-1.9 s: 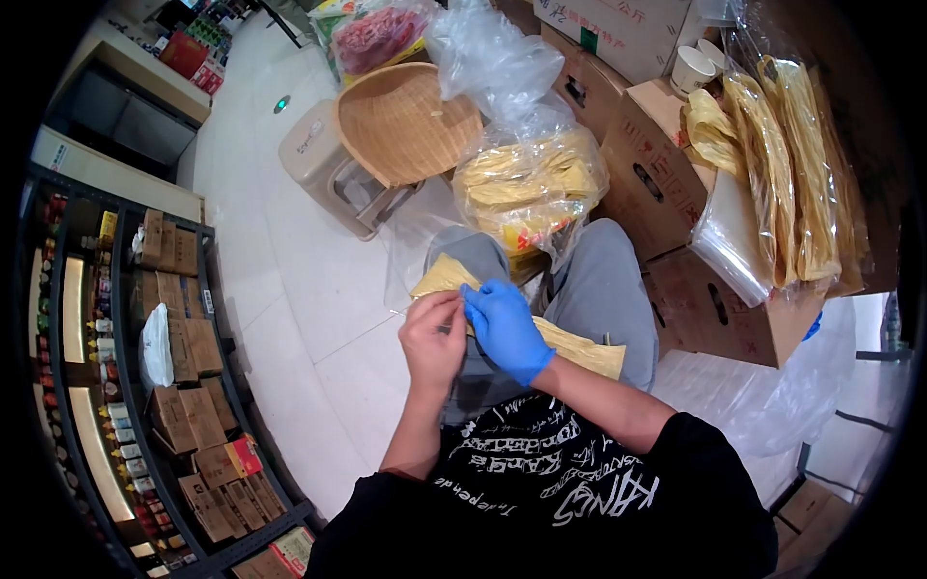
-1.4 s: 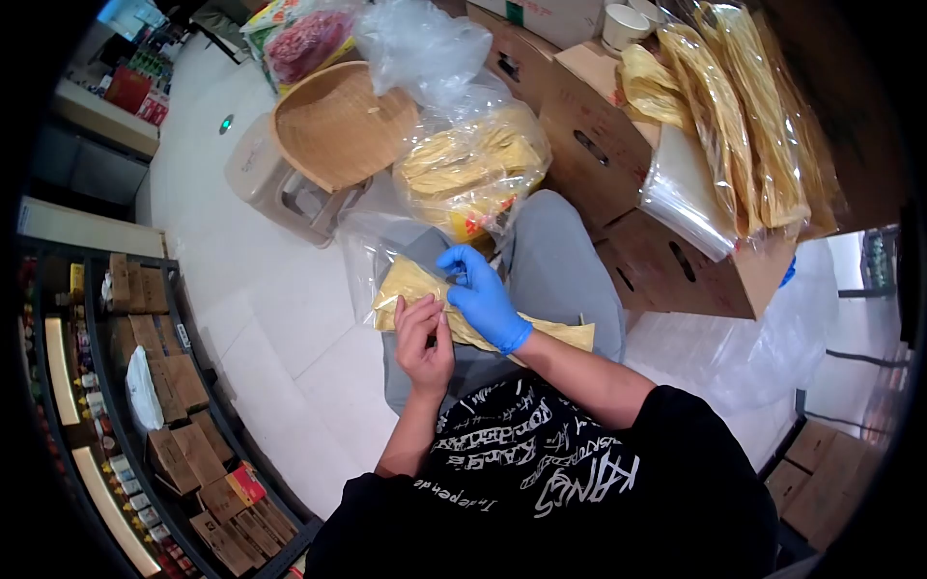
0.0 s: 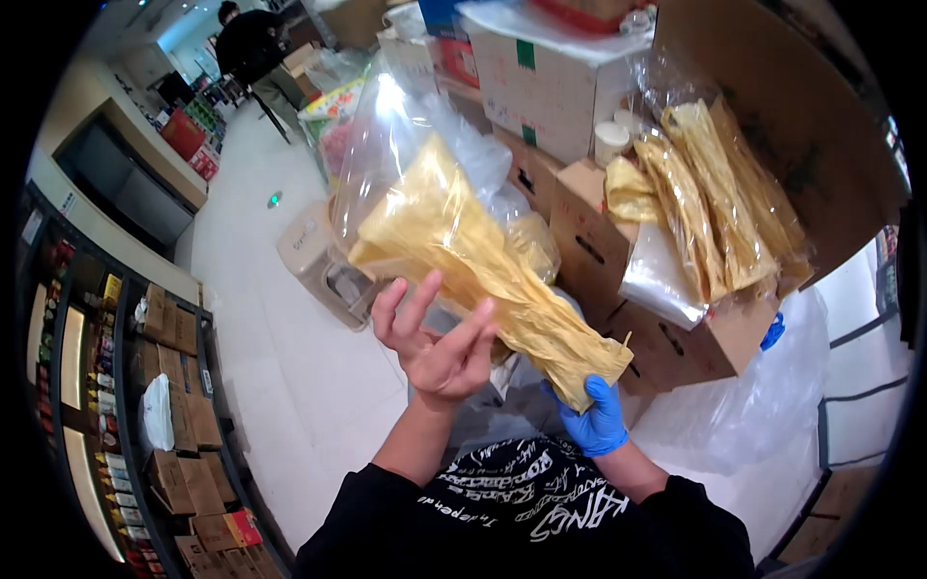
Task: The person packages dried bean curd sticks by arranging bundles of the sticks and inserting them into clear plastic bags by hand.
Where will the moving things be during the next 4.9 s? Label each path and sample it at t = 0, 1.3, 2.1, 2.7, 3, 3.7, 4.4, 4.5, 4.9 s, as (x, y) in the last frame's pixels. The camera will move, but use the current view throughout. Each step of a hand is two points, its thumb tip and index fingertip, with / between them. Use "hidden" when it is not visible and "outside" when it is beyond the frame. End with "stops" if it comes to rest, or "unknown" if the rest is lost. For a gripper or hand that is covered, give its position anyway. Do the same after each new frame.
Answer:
bundle of dried bean curd sticks: (485, 282) (577, 274) (541, 291) (519, 354) (511, 387) (499, 376) stops
clear plastic bag: (403, 181) (456, 81) (521, 161) (489, 261) (474, 313) (476, 301) stops
left hand: (489, 321)/(466, 307) (408, 238)/(514, 142) (510, 253)/(556, 214) (498, 307)/(441, 266) (490, 344)/(480, 325) (468, 315)/(467, 309) (472, 309)/(473, 305) (474, 314)/(474, 308) (462, 305)/(460, 300)
right hand: (587, 380)/(579, 339) (598, 403)/(674, 368) (572, 340)/(620, 240) (515, 320)/(523, 274) (501, 360)/(501, 322) stops

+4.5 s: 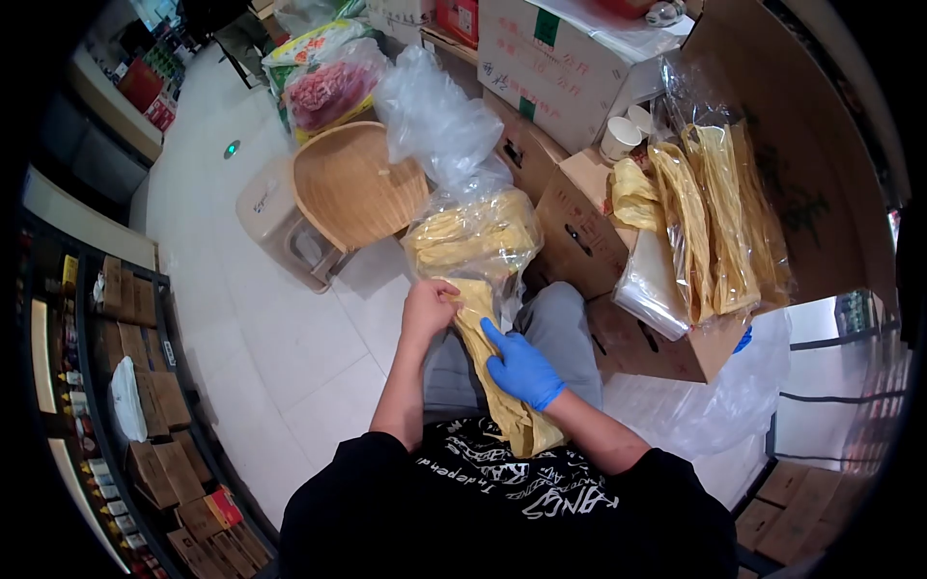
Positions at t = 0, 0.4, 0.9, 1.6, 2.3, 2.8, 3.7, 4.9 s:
bundle of dried bean curd sticks: (492, 371) (493, 369) (488, 366) (485, 357) (499, 321) (795, 296) (813, 321) (801, 327)
clear plastic bag: (469, 292) (469, 290) (463, 288) (460, 285) (477, 246) (838, 206) (835, 270) (816, 292)
left hand: (462, 307)/(461, 299) (451, 299)/(448, 292) (466, 315)/(466, 315) (470, 320)/(468, 314) (469, 286)/(461, 275) (802, 339)/(808, 253) (805, 353)/(809, 293) (786, 379)/(783, 288)
right hand: (492, 359)/(489, 320) (493, 359)/(492, 321) (486, 345)/(499, 316) (482, 329)/(487, 315) (487, 358)/(511, 285) (749, 370)/(788, 280) (805, 348)/(839, 315) (802, 349)/(814, 329)

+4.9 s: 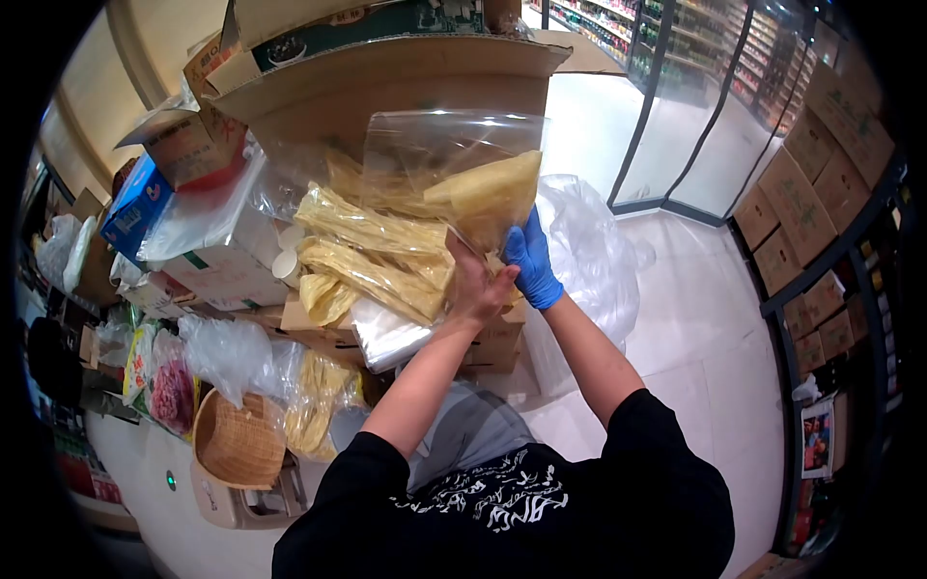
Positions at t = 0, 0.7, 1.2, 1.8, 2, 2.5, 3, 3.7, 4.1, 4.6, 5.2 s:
bundle of dried bean curd sticks: (485, 217) (492, 220) (482, 224) (487, 234) (487, 231) (465, 235) (415, 232) (367, 245) (363, 247) (397, 223) (488, 219)
clear plastic bag: (459, 181) (472, 174) (452, 184) (459, 189) (464, 182) (434, 186) (372, 176) (321, 188) (316, 201) (350, 177) (467, 187)
left hand: (522, 266)/(438, 220) (523, 250)/(450, 202) (505, 257)/(438, 216) (497, 290)/(440, 215) (499, 284)/(438, 218) (499, 289)/(478, 259) (458, 299)/(419, 236) (445, 297)/(402, 246) (435, 283)/(396, 253) (467, 275)/(430, 251) (519, 268)/(495, 241)
right hand: (503, 229)/(514, 190) (504, 251)/(523, 207) (516, 261)/(512, 229) (482, 266)/(503, 204) (512, 246)/(511, 209) (500, 294)/(501, 252) (474, 353)/(463, 296) (472, 338)/(466, 309) (485, 320)/(479, 298) (498, 309)/(495, 287) (467, 270)/(518, 176)

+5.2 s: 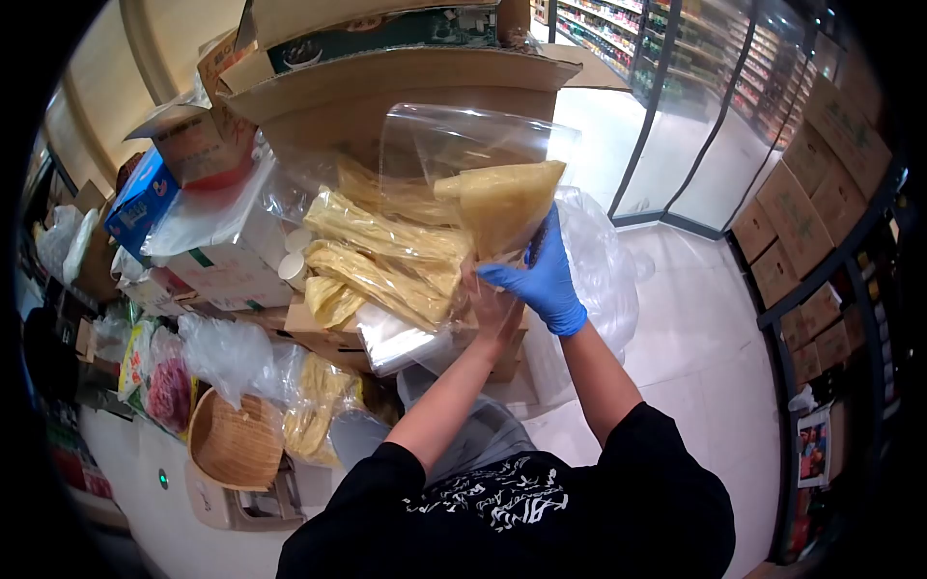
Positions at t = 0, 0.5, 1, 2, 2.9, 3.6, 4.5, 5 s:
clear plastic bag: (478, 195) (510, 188) (499, 185) (497, 210) (500, 215) (506, 216) (501, 237) (504, 243)
left hand: (525, 276)/(503, 249) (525, 280)/(504, 246) (495, 251)/(443, 198) (530, 278)/(490, 230) (465, 264)/(464, 254) (481, 259)/(485, 264) (480, 279)/(480, 280) (482, 288)/(483, 288)
right hand: (480, 275)/(529, 186) (486, 271)/(551, 194) (490, 256)/(535, 202) (510, 287)/(523, 245) (531, 248)/(539, 252) (530, 253)/(541, 251) (526, 272)/(524, 252) (524, 278)/(525, 253)

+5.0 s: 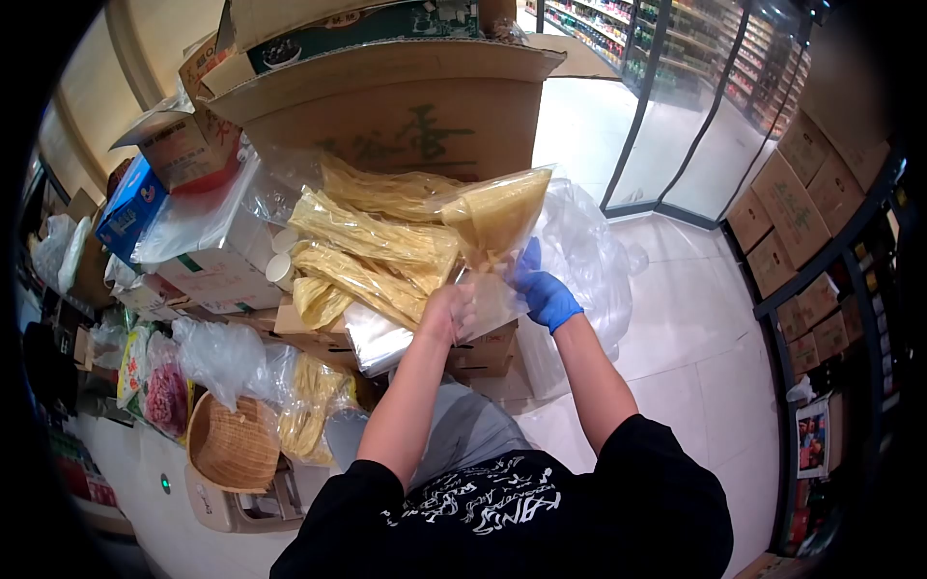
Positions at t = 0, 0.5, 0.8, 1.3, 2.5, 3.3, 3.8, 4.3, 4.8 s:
bundle of dried bean curd sticks: (492, 227) (493, 225) (491, 226) (518, 227) (495, 225) (499, 212) (515, 272) (459, 425) (422, 447)
clear plastic bag: (491, 239) (492, 238) (491, 237) (518, 227) (495, 228) (499, 216) (515, 276) (462, 435) (425, 455)
left hand: (469, 285)/(470, 285) (471, 292)/(471, 291) (469, 284)/(471, 286) (482, 283)/(483, 285) (466, 274)/(468, 280) (466, 274)/(468, 279) (471, 269)/(483, 278) (390, 323)/(404, 320) (334, 348)/(353, 346)
right hand: (512, 274)/(514, 248) (510, 265)/(509, 252) (506, 272)/(505, 277) (518, 280)/(513, 282) (512, 262)/(509, 270) (501, 257)/(518, 238) (516, 289)/(515, 279) (464, 323)/(466, 316) (418, 335)/(412, 313)

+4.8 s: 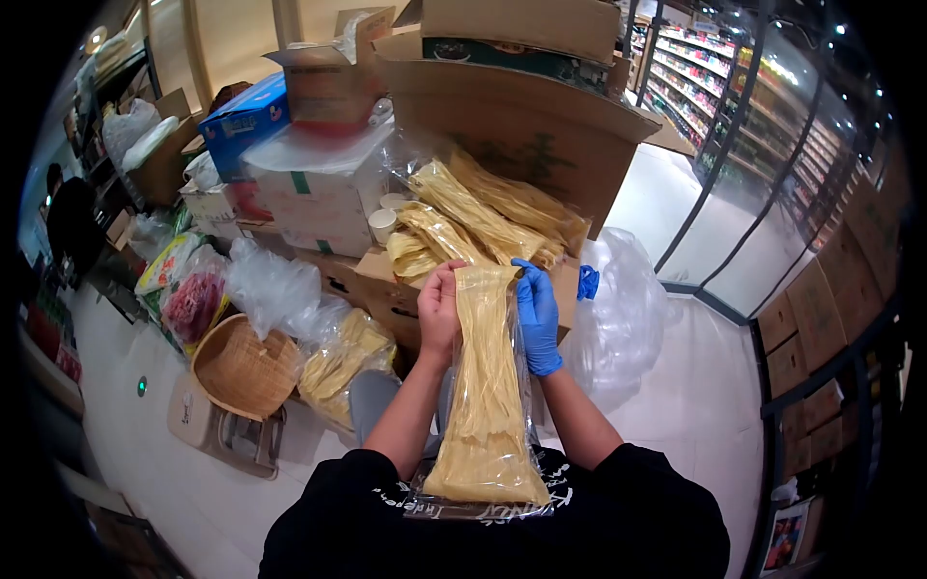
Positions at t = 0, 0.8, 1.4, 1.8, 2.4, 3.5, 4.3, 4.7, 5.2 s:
bundle of dried bean curd sticks: (487, 379) (421, 262) (262, 218) (193, 252) (230, 283) (299, 350) (342, 389) stops
clear plastic bag: (487, 388) (424, 281) (265, 227) (196, 261) (232, 289) (301, 353) (341, 387) stops
left hand: (449, 271)/(464, 276) (335, 119)/(357, 115) (141, 113)/(170, 82) (121, 270)/(139, 221) (164, 359)/(170, 306) (268, 349)/(268, 334) (332, 392)/(333, 389) stops
right hand: (522, 280)/(519, 265) (439, 113)/(435, 107) (313, 28)/(327, 24) (243, 165)/(260, 131) (279, 249)/(276, 222) (345, 327)/(331, 324) (369, 409)/(352, 365) (373, 411)/(357, 365) (371, 419)/(347, 379)

